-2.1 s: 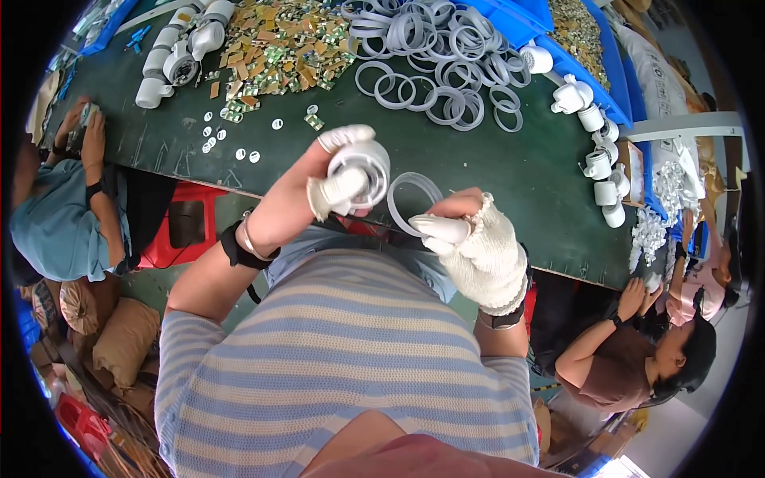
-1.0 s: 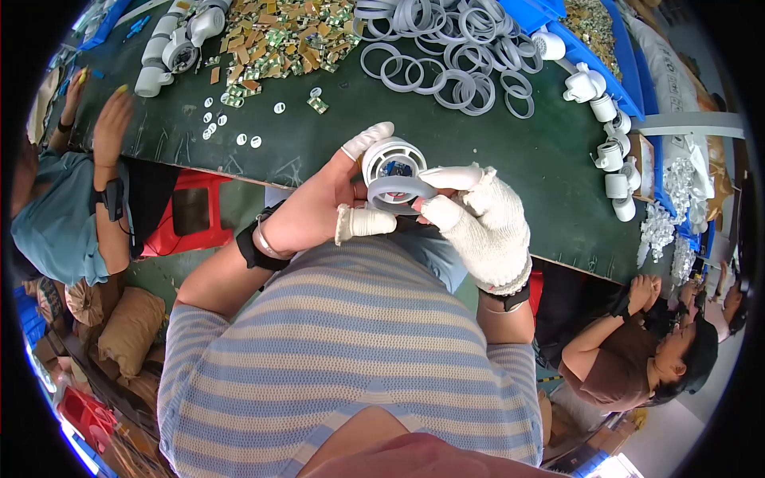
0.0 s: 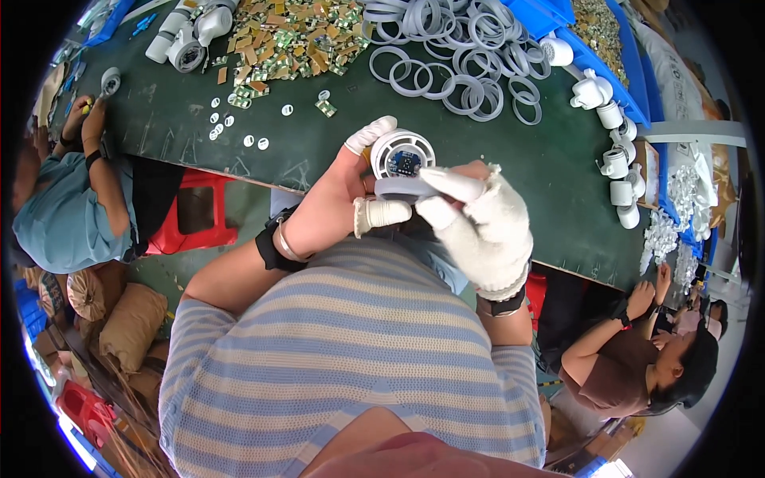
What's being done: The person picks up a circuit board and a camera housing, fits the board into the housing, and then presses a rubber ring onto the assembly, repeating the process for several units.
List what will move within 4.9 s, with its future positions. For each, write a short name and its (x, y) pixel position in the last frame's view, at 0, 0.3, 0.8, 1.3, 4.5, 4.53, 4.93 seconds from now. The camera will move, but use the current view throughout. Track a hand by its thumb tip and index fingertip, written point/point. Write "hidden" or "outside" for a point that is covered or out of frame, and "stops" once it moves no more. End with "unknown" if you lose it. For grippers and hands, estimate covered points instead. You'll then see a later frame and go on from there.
white camera housing: (403, 159) (404, 163) (410, 186) (475, 183) (166, 76) (166, 73) (157, 74)
gray rubber ring: (406, 188) (414, 189) (416, 199) (478, 187) hidden hidden hidden
white camera housing: (613, 164) (613, 164) (613, 164) (613, 164) (613, 164) (613, 164) (582, 144)
left hand: (403, 215)/(389, 121) (403, 226)/(390, 125) (407, 238)/(412, 152) (352, 155)/(370, 114) (162, 77)/(159, 60) (168, 72)/(163, 53) (346, 148)/(333, 76)
right hand: (427, 205)/(431, 170) (432, 203)/(437, 169) (413, 200)/(430, 145) (459, 155)/(469, 154) (539, 144)/(546, 131) (565, 135)/(572, 126) (569, 144)/(586, 136)

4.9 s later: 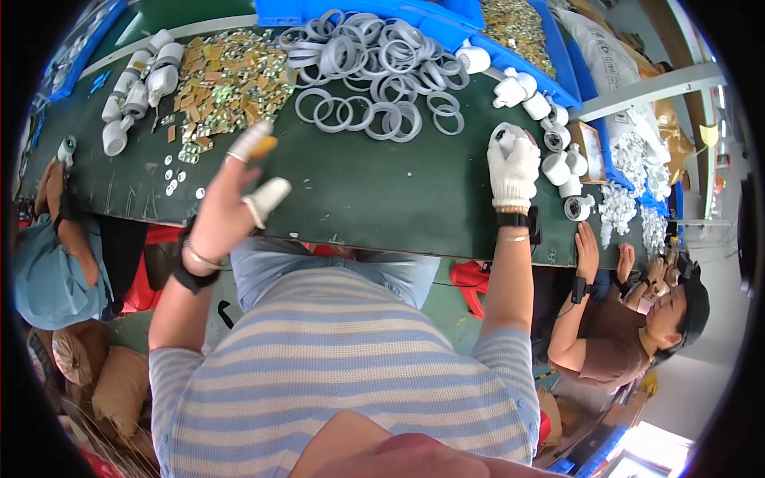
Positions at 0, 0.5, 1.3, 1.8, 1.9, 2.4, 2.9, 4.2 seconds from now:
white camera housing: (508, 139) (321, 199) (323, 228) (326, 183) (327, 186) (326, 187) (344, 226) (433, 180)
gray rubber ring: (443, 104) (436, 101) (363, 216) (341, 205) (339, 210) (336, 210) (349, 231) (444, 177)
left hand: (280, 188)/(260, 125) (316, 201)/(325, 167) (310, 254)/(353, 206) (322, 218)/(318, 155) (331, 245)/(317, 153) (340, 243)/(313, 151) (352, 265)/(367, 219) (185, 148)/(184, 136)
right hand: (497, 142)/(511, 130) (417, 138)/(424, 112) (385, 241)/(383, 227) (365, 224)/(361, 198) (362, 224)/(366, 197) (358, 223)/(362, 200) (331, 244)/(336, 200) (438, 138)/(446, 149)

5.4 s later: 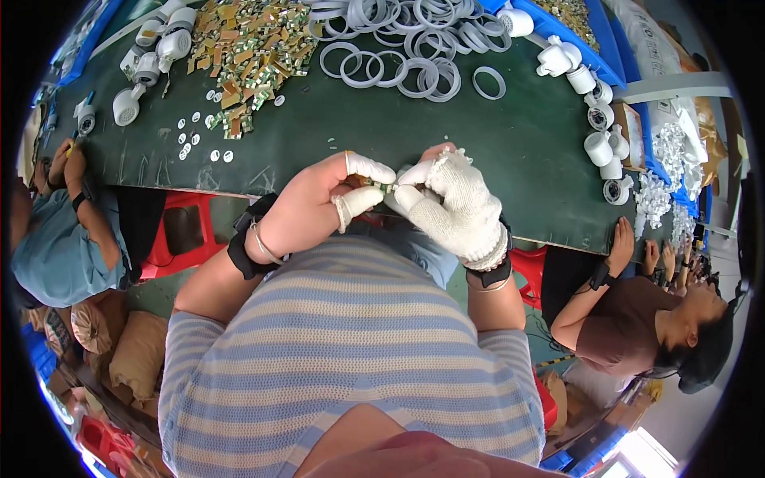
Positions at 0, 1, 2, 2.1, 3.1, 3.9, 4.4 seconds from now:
white camera housing: (409, 189) (406, 200) (412, 192) (408, 192) (135, 91) stops
white camera housing: (599, 148) (599, 148) (599, 148) (599, 148) (555, 134) (317, 138) (344, 161)
gray rubber ring: (489, 82) (489, 82) (489, 82) (489, 82) (489, 82) (414, 165) (371, 189)
left hand: (373, 192)/(385, 171) (369, 201)/(374, 181) (365, 202)/(367, 185) (364, 201)/(367, 182) (344, 192)/(349, 129) (318, 141)/(331, 108) (340, 197)/(352, 123)
right hand: (408, 191)/(410, 190) (403, 206)/(408, 195) (386, 200)/(390, 187) (390, 202)/(393, 184) (535, 138)/(547, 126) (450, 177)/(443, 151) (407, 202)/(400, 178)

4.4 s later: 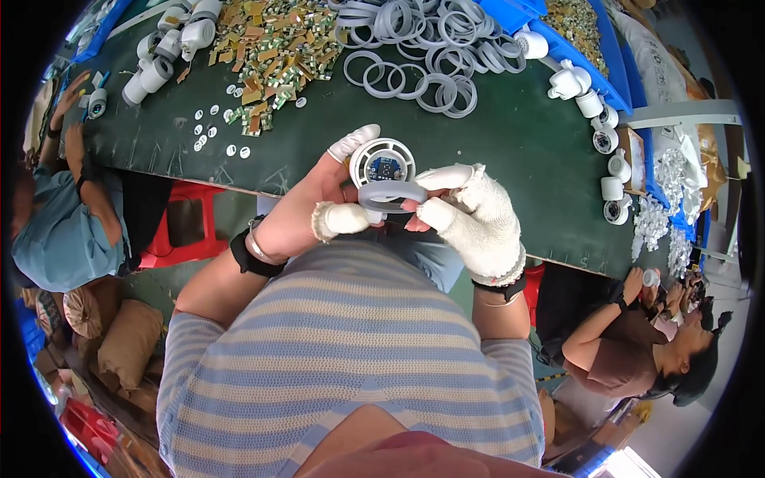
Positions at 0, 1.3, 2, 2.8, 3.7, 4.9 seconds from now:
white camera housing: (382, 167) (387, 192) (476, 156) (415, 205) (411, 185) (397, 183)
gray rubber ring: (392, 196) (409, 208) (484, 153) hidden (405, 171) (398, 170)
small green circuit board: hidden hidden (315, 116) (398, 186) (391, 189) (388, 188)
left hand: (362, 202)/(374, 131) (386, 230)/(385, 161) (311, 126)/(309, 111) (378, 194)/(389, 179) (382, 205)/(388, 181) (381, 198)/(383, 178)
right hand: (424, 211)/(419, 188) (407, 177)/(406, 161) (450, 182)/(452, 173) (417, 193)/(418, 186) (414, 196)/(417, 187) (411, 194)/(413, 183)

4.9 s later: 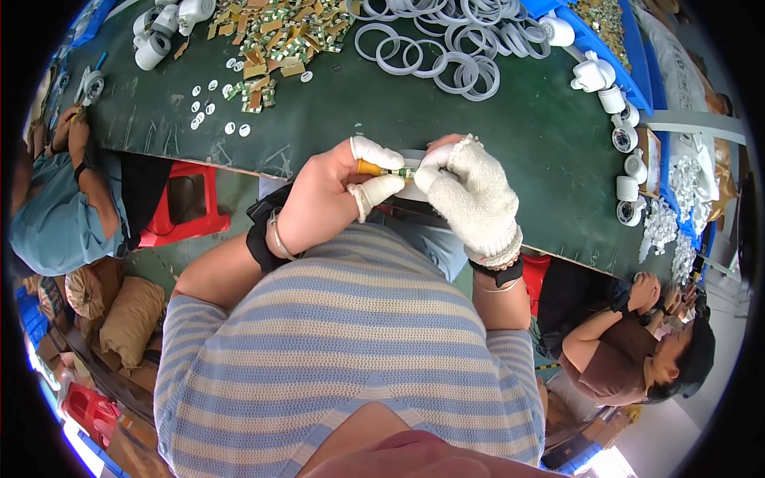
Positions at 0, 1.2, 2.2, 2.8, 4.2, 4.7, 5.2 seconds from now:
white camera housing: (416, 176) (416, 175) (422, 175) (439, 197) (429, 201) (424, 189) (420, 186)
small green circuit board: (400, 173) (401, 174) (332, 133) (393, 159) (405, 183) (407, 172) (402, 161)
left hand: (393, 184)/(396, 162) (393, 185)/(400, 167) (316, 143)/(319, 119) (381, 169)/(388, 142) (390, 198)/(395, 177) (391, 186)/(393, 165) (387, 171)/(391, 155)
right hand: (426, 181)/(428, 170) (422, 183)/(424, 171) (456, 159)/(458, 151) (442, 182)/(441, 172) (418, 192)/(423, 180) (420, 183)/(421, 168) (413, 171)/(416, 159)

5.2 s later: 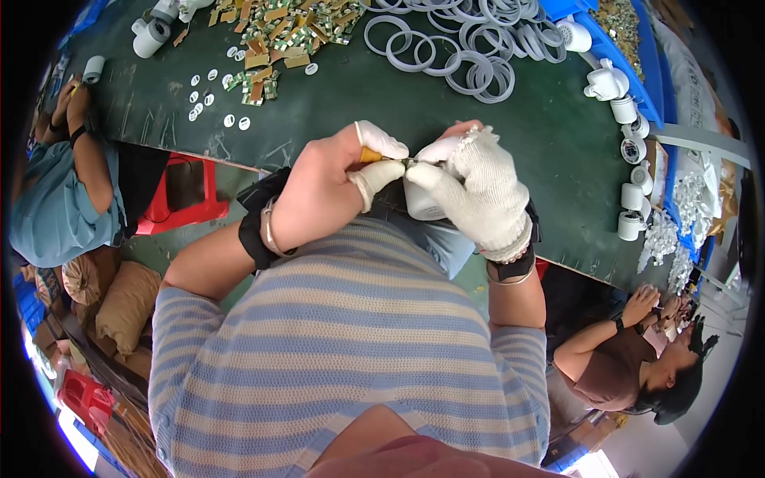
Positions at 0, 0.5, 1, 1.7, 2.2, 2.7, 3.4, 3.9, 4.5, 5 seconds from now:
white camera housing: (427, 195) (434, 174) (156, 43) stops
small green circuit board: (408, 163) (392, 161) hidden hidden hidden hidden hidden hidden hidden hidden
white camera housing: (623, 110) (623, 110) (623, 110) (532, 157) (356, 160) (359, 160) (379, 187) (386, 130) (405, 150) (412, 169)
gray rubber ring: (410, 50) (410, 50) (410, 50) (410, 50) (409, 50) (498, 117) (430, 186) (428, 183) (408, 182) (418, 189)
left hand: (391, 172)/(396, 156) (375, 171)/(377, 147) (157, 60)/(128, 41) (378, 183)/(399, 126) (355, 172)/(366, 124) (371, 199)/(368, 117) (350, 206)/(405, 178) (375, 170)/(386, 95) (406, 227)/(393, 105) (407, 230)/(417, 135)
right hand: (419, 174)/(423, 162) (421, 180)/(422, 157) (515, 120)/(516, 100) (523, 184)/(552, 135) (407, 78)/(417, 54) (534, 133)/(501, 121) (479, 146)/(453, 137) (465, 210)/(449, 182) (437, 206)/(441, 180) (419, 192)/(445, 132)

